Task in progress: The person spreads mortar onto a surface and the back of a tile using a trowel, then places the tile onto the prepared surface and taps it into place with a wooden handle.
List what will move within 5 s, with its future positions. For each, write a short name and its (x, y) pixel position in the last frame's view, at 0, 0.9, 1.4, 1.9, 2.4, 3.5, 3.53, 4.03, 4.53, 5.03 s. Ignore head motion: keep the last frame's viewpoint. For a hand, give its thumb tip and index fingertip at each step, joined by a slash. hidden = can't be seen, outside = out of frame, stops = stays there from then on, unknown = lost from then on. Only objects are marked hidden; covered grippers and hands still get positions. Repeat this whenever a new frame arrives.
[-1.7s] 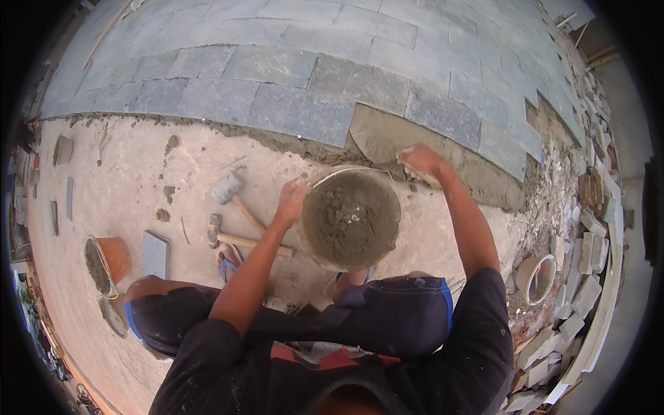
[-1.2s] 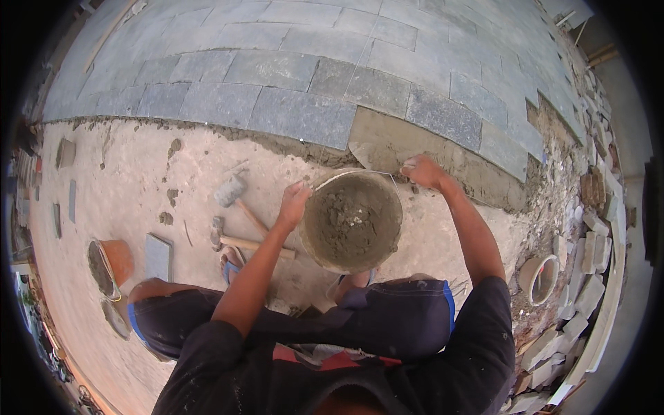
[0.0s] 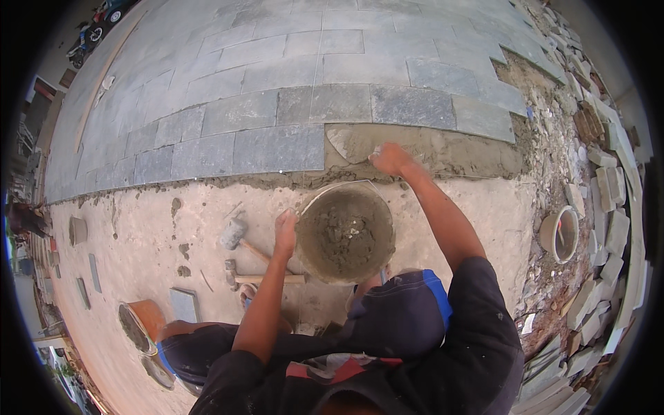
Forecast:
mortar trowel with wooden handle: (355, 147) (431, 201) (516, 236) (454, 220) (369, 200) (194, 228) (199, 228) (208, 219) (147, 208) (148, 235)
beige mortar bucket with wire handle: (345, 232) (380, 234) (457, 234) (436, 223) hidden hidden hidden hidden hidden hidden
orange bucket with yellow handle: (142, 326) (142, 326) (142, 326) (142, 326) (142, 326) (134, 314) (133, 310) (144, 255) (140, 260) (137, 260)
left hand: (295, 214)/(294, 222) (354, 203)/(354, 208) (442, 216)/(432, 210) (329, 173)/(323, 175) (173, 265)/(159, 257) (142, 318)/(143, 318) (142, 317)/(143, 317) (153, 279)/(151, 278) (153, 278)/(153, 276) (156, 275)/(153, 268)
right hand: (372, 157)/(378, 155) (437, 220)/(430, 222) (515, 241)/(507, 242) (487, 203)/(487, 198) (393, 215)/(394, 195) (213, 226)/(208, 215) (216, 225)/(211, 214) (226, 218)/(221, 203) (164, 216)/(163, 197) (160, 240)/(163, 236)

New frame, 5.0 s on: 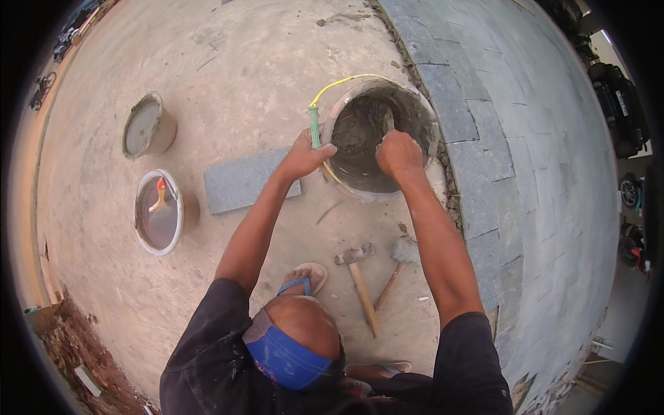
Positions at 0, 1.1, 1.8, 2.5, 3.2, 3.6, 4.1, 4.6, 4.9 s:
mortar trowel with wooden handle: (388, 122) (370, 156) (405, 162) (413, 179) (376, 211) (412, 220) (383, 213) (419, 180) (392, 187)
orange bucket with yellow handle: (380, 137) (352, 123) (341, 112) stops
light gray rectangular stone tile: (250, 181) (250, 181) (254, 179) (268, 226) (333, 212) (319, 207) (336, 219) (327, 225) (329, 226)
left hand: (336, 150)/(340, 136) (310, 130)/(308, 124) (260, 207)/(266, 152) (253, 220)/(275, 191) (292, 164)/(331, 153) (279, 164)/(318, 153) (307, 172)/(343, 168) (297, 179)/(336, 174) (304, 182)/(344, 177)
right hand: (388, 149)/(390, 149) (398, 185)/(398, 189) (430, 202)/(427, 205) (433, 239)/(428, 224) (397, 248)/(405, 238) (432, 251)/(440, 243) (428, 242)/(432, 221) (450, 216)/(455, 201) (436, 220)/(438, 205)

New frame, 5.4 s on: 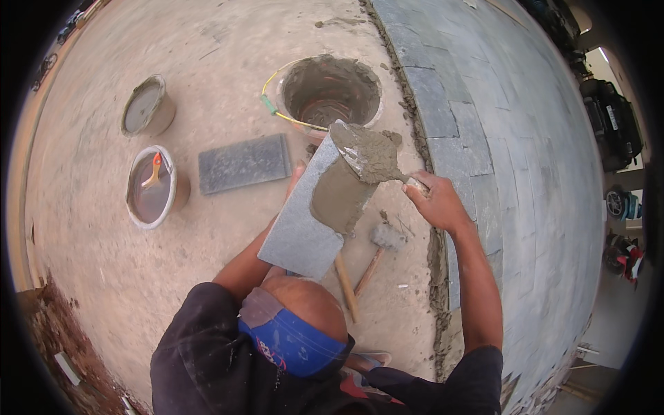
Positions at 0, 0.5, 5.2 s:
mortar trowel with wooden handle: (371, 157) (384, 164) (362, 165)
right hand: (411, 187)/(416, 175) (415, 196)/(414, 201) (389, 193)/(380, 209)

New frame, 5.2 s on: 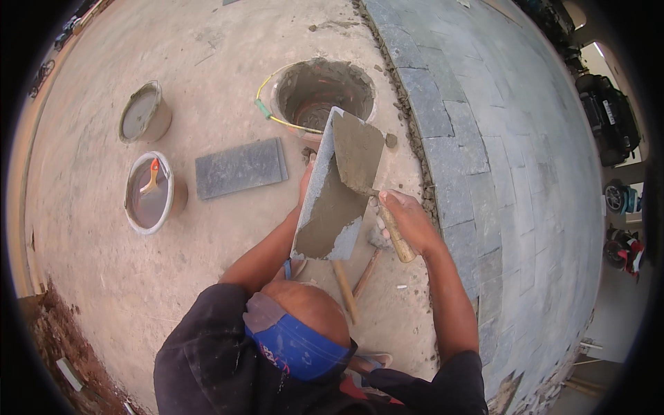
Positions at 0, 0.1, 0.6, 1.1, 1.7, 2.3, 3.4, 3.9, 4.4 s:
mortar trowel with wooden handle: (356, 166) (356, 164) (328, 231) (333, 258) (352, 261) (377, 218) (341, 264) (356, 152) (377, 108)
light gray rectangular stone tile: hidden (339, 189) (333, 173) (324, 164) (314, 158) (320, 165) (319, 168) (340, 190) (319, 188)
right hand: (383, 193)/(375, 209) (381, 194)/(374, 210) (356, 253)/(352, 265) (370, 280)/(367, 294) (379, 290)/(382, 292) (398, 250)/(405, 243) (379, 281)/(382, 294) (387, 177)/(391, 194) (390, 127)/(393, 140)

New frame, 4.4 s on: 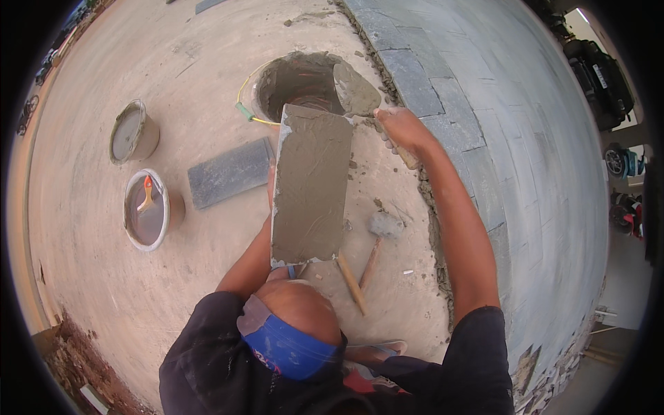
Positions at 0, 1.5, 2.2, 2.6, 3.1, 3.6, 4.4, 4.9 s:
mortar trowel with wooden handle: (360, 95) (341, 106) stops
light gray rectangular stone tile: (311, 185) (566, 362) (497, 325) (476, 316) (472, 311) stops
left hand: (285, 154)/(315, 147) (588, 319)/(573, 288) (481, 310)/(476, 308) (458, 312)/(454, 310) (453, 307)/(449, 306) (454, 304)/(451, 306) (457, 301)/(457, 295) (456, 297)/(463, 283)
right hand: (376, 113)/(381, 126) (544, 392)/(549, 389) (496, 357)/(496, 354) (478, 347)/(474, 343) (476, 340)/(472, 337) (475, 338)/(472, 335) (474, 331)/(468, 338) (472, 331)/(470, 338)

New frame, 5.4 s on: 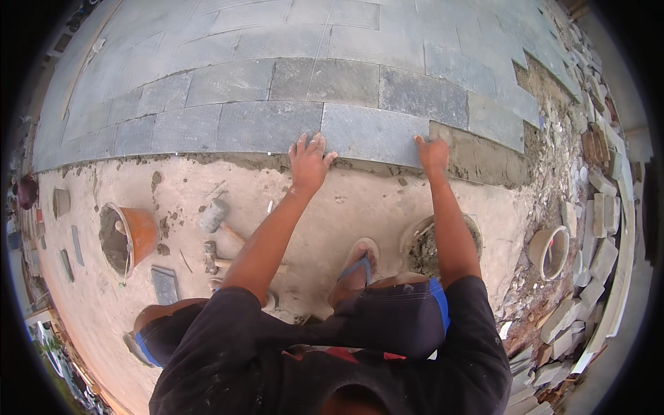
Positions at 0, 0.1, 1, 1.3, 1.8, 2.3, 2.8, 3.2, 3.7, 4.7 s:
steel hammer with wooden handle: (226, 262) (226, 262) (226, 262) (243, 264) (205, 260) (356, 215) (480, 182) (477, 184) (474, 166) (361, 144)
left hand: (333, 154)/(320, 138) (324, 152)/(309, 136) (244, 227)/(229, 234) (237, 255)/(227, 260) (194, 233)/(182, 242) (356, 197)/(357, 175) (389, 166)/(376, 125) (396, 165)/(381, 119) stops
right hand: (418, 138)/(431, 141) (424, 136)/(437, 136) (492, 258)/(488, 261) (499, 253)/(504, 251) (471, 220)/(473, 212) (377, 191)/(396, 158) (501, 194)/(509, 193) (503, 199)/(511, 195) (495, 185)/(513, 177) (395, 155)/(417, 126)

